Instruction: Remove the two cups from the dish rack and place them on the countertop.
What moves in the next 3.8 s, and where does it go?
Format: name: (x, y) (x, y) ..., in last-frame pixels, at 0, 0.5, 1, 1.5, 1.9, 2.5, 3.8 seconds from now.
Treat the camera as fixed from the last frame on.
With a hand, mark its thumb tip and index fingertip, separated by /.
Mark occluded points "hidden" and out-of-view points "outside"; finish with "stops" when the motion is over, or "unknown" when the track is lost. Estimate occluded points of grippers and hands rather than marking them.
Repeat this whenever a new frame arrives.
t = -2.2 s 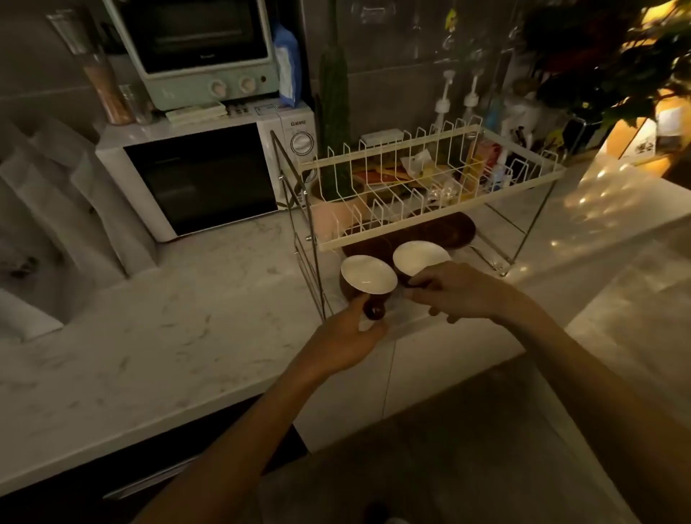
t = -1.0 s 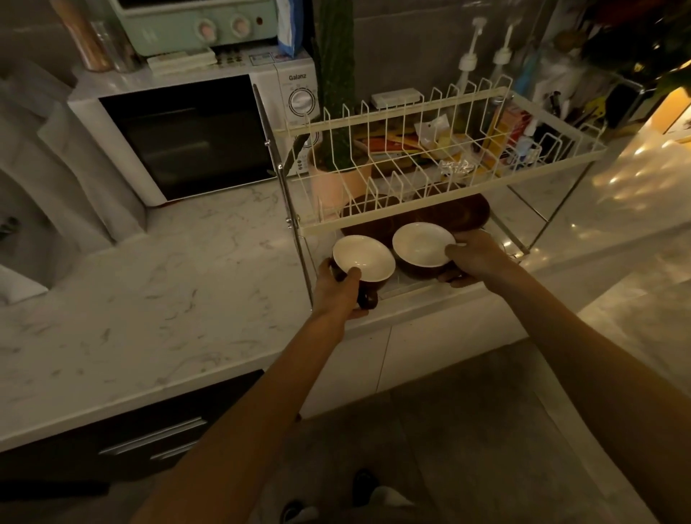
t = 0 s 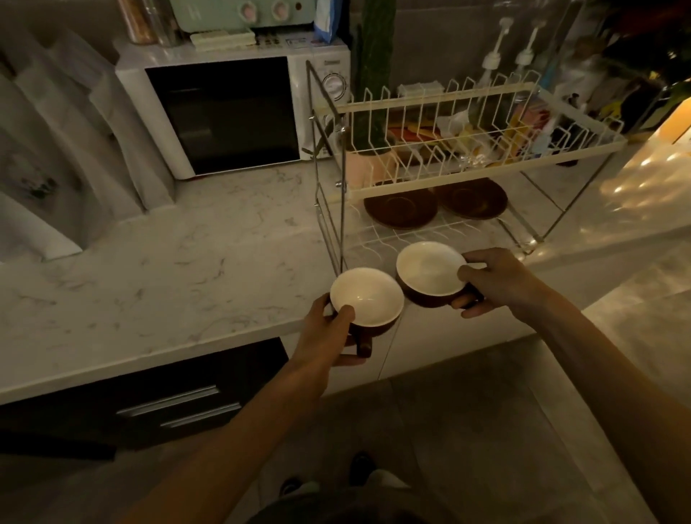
brown cup with white inside: (367, 301) (252, 330) (141, 302) (75, 255) (69, 253) stops
brown cup with white inside: (432, 273) (323, 305) (224, 270) (161, 231) (151, 226) (143, 226) (137, 228)
left hand: (353, 309)/(336, 290) (236, 343)/(219, 327) (124, 318)/(108, 311) (63, 268)/(55, 267) (55, 265)/(49, 264) (53, 263)/(45, 263) (134, 254)/(142, 233)
right hand: (460, 273)/(452, 259) (350, 304)/(345, 289) (248, 273)/(253, 258) (180, 240)/(188, 232) (164, 234)/(178, 228) (157, 236)/(171, 230) (174, 236)/(180, 214)

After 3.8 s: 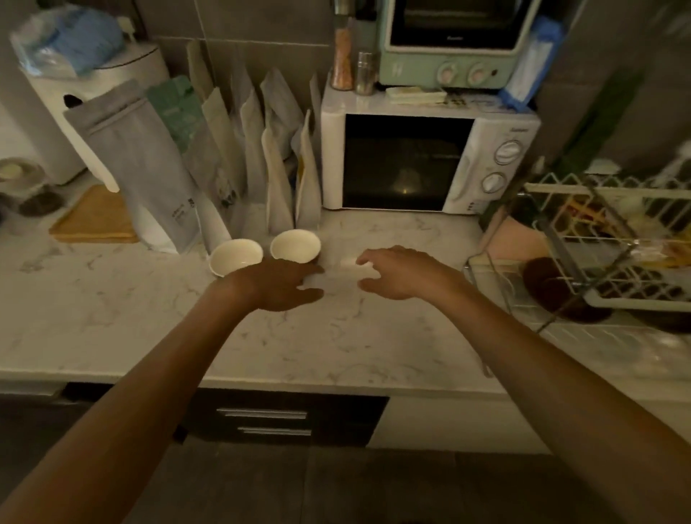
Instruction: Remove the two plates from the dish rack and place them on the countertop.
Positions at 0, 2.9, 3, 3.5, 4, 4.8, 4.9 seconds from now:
dark brown saucer: (565, 290) (581, 309) (586, 317) (593, 385) (515, 417) (334, 345) (323, 338)
left hand: (321, 292)/(323, 269) (577, 328)/(560, 306) (587, 338)/(561, 307) (592, 403)/(568, 358) (495, 433)/(482, 380) (293, 352)/(295, 334) (283, 343)/(284, 326)
right hand: (357, 282)/(357, 258) (636, 300)/(643, 310) (638, 300)/(634, 306) (635, 368)/(636, 382) (563, 404)/(568, 424) (372, 333)/(374, 344) (361, 327)/(363, 338)

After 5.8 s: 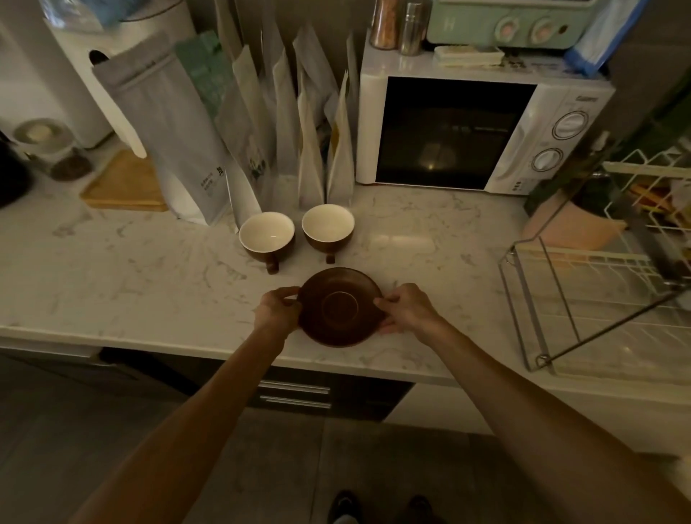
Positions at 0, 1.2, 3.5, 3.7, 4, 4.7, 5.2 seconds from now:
dark brown saucer: outside outside hidden (681, 334) (688, 358) (576, 427) (448, 368)
left hand: (297, 306)/(299, 289) (397, 309)/(392, 282) unknown
right hand: (376, 302)/(378, 309) (440, 269)/(447, 226) unknown

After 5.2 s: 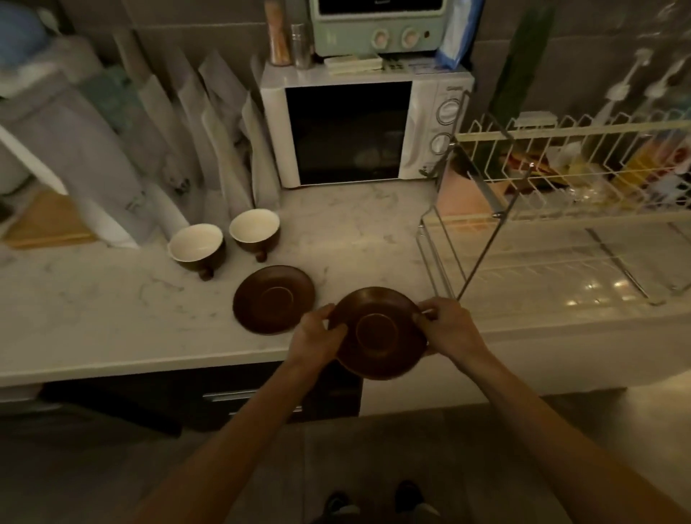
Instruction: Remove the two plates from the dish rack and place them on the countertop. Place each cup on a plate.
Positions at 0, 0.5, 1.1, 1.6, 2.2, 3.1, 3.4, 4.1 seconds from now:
brown cup with white inside: (256, 231) (256, 231) (256, 231) (256, 231) (256, 231) (259, 230) (266, 224) (352, 252)
dark brown saucer: (377, 333) (369, 287) stops
left hand: (347, 323)/(354, 310) (338, 281)/(344, 272) (344, 276)/(348, 273) (342, 268)/(339, 263) (238, 232)/(239, 239) (246, 234)/(243, 234) (253, 230)/(243, 229) (336, 258)/(323, 258)
right hand: (414, 315)/(415, 312) (403, 270)/(399, 267) (403, 270)/(400, 267) (398, 262)/(401, 260) (295, 224)/(303, 215) (276, 226)/(278, 225) (285, 220)/(285, 218) (373, 247)/(373, 241)

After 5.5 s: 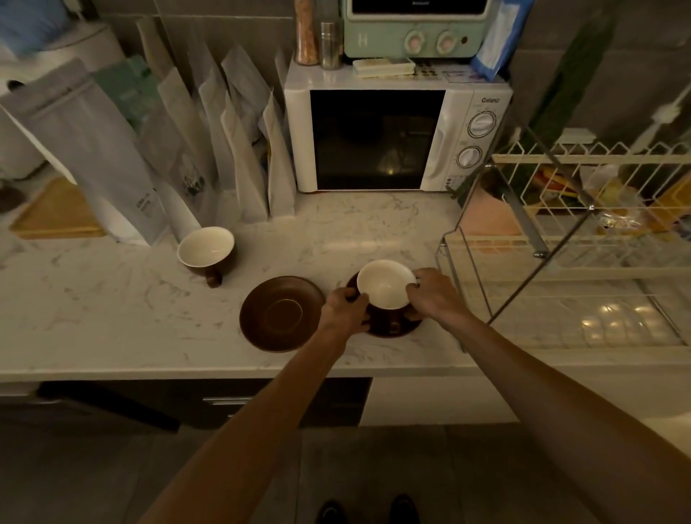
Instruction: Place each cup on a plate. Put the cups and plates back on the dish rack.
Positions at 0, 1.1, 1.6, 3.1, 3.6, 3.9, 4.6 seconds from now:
brown cup with white inside: (207, 253) (207, 253) (209, 250) (283, 298) (281, 301) (280, 302) (283, 307)
dark brown saucer: (283, 313) (283, 313) (283, 313) (283, 313) (283, 313) (283, 313) (288, 327)
left hand: (366, 298)/(357, 292) (190, 275)/(175, 252) (191, 246)/(176, 243) (263, 302)/(254, 288) (262, 305)/(252, 290) (251, 294)/(239, 292) (256, 306)/(253, 301)
right hand: (409, 287)/(409, 282) (234, 249)/(237, 232) (223, 232)/(231, 229) (309, 291)/(303, 281) (306, 294)/(301, 282) (300, 282)/(315, 275) (306, 292)/(303, 292)

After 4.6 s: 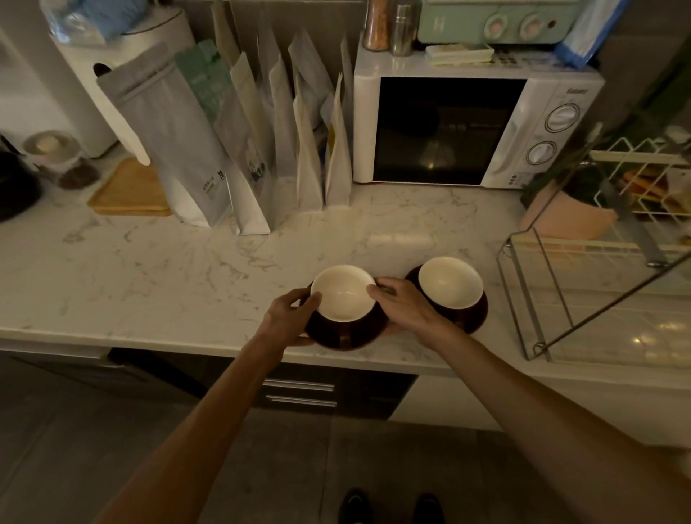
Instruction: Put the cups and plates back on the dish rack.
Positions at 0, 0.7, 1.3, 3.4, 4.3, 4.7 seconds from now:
brown cup with white inside: (343, 297) (467, 376) (627, 429) outside outside outside
dark brown saucer: (345, 318) (452, 390) (594, 439) outside outside outside
left hand: (320, 295)/(313, 289) (445, 369)/(431, 353) (611, 424)/(578, 396) outside/(682, 283) outside/(690, 351) (538, 368)/(518, 347)
right hand: (369, 284)/(363, 284) (507, 369)/(493, 354) (675, 423)/(651, 405) outside outside (559, 378)/(549, 357)

